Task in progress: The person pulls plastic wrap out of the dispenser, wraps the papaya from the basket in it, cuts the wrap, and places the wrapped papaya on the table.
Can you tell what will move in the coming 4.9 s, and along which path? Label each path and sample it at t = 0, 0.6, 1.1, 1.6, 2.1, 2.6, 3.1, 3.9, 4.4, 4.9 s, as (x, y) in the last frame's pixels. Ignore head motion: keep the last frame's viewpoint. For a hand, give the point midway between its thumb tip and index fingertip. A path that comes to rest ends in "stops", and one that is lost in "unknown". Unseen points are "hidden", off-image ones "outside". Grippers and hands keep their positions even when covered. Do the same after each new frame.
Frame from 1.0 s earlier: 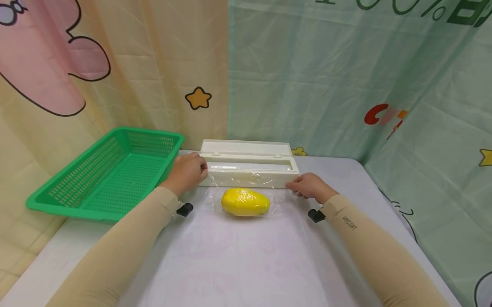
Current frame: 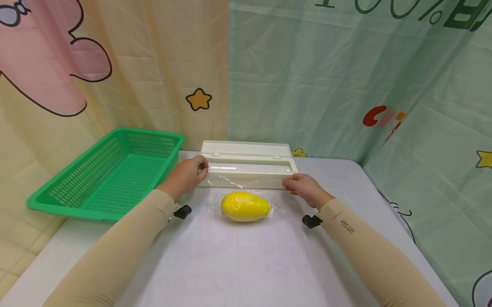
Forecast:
clear plastic wrap sheet: (247, 188) (246, 193) (245, 196) (246, 201) (250, 205) stops
left hand: (203, 171) (201, 171) (204, 176) (216, 192) (228, 212) (223, 209) (220, 208) (223, 207) (230, 211) (235, 209)
right hand: (281, 184) (281, 184) (281, 187) (281, 189) (282, 190) (285, 197) (277, 214) (270, 211) stops

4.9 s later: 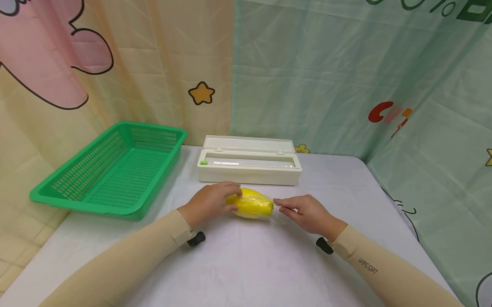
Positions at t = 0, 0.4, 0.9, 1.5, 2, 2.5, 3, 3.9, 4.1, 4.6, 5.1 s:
right hand: (276, 208) (282, 204) (269, 202) (270, 210) (269, 211) (270, 210) (271, 206) (266, 203) (267, 205) stops

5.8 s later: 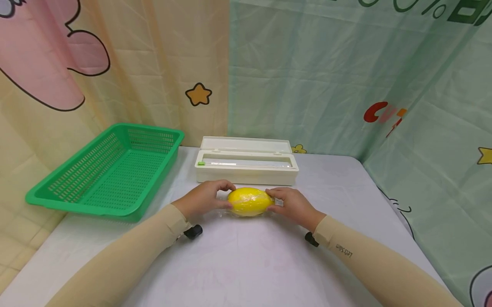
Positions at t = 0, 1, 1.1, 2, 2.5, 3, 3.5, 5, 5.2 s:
yellow papaya: (249, 202) (249, 202) (249, 202) (248, 202) (248, 202) (248, 202) (246, 203) (242, 211) (241, 212)
clear plastic wrap sheet: (250, 202) (250, 202) (250, 202) (248, 203) (248, 203) (248, 203) (247, 204) (241, 216) (241, 216)
left hand: (232, 201) (235, 202) (235, 202) (234, 205) (236, 204) (235, 207) (236, 210) (235, 213) (234, 213)
right hand: (265, 202) (267, 200) (267, 200) (266, 198) (266, 197) (263, 196) (262, 199) (242, 199) (242, 200)

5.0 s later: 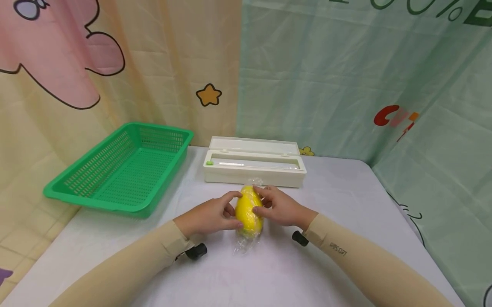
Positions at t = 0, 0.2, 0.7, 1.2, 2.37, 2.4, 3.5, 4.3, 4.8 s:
left hand: (242, 212) (241, 212) (243, 209) (241, 207) (232, 238) (232, 239) (233, 237) (235, 228) (238, 223)
right hand: (250, 200) (249, 201) (248, 199) (260, 230) (253, 233) (254, 233) (251, 230) (249, 234) (248, 223)

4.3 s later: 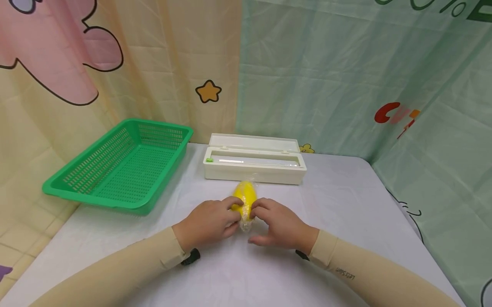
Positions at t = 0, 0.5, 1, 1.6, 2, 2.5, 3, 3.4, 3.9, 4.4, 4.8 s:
left hand: (235, 225) (238, 220) (242, 215) (243, 206) (243, 201) (244, 204) (243, 205) (246, 200) stops
right hand: (249, 232) (248, 220) (248, 215) (246, 200) (245, 204) (247, 199) stops

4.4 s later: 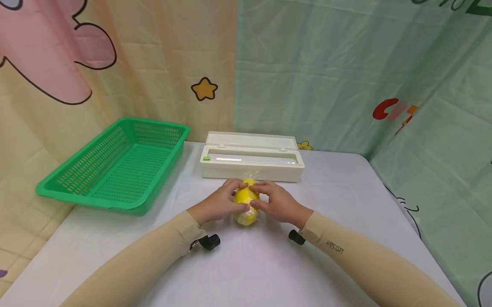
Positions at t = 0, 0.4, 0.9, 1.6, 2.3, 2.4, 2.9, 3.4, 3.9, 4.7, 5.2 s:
left hand: (248, 198) (247, 198) (247, 199) (244, 197) (244, 198) (244, 198) (245, 199) (245, 199) (244, 199) (244, 204) (249, 208)
right hand: (247, 197) (247, 195) (247, 196) (245, 197) (248, 198) (249, 197) (251, 199) (250, 199) (247, 202) (262, 193) (263, 195)

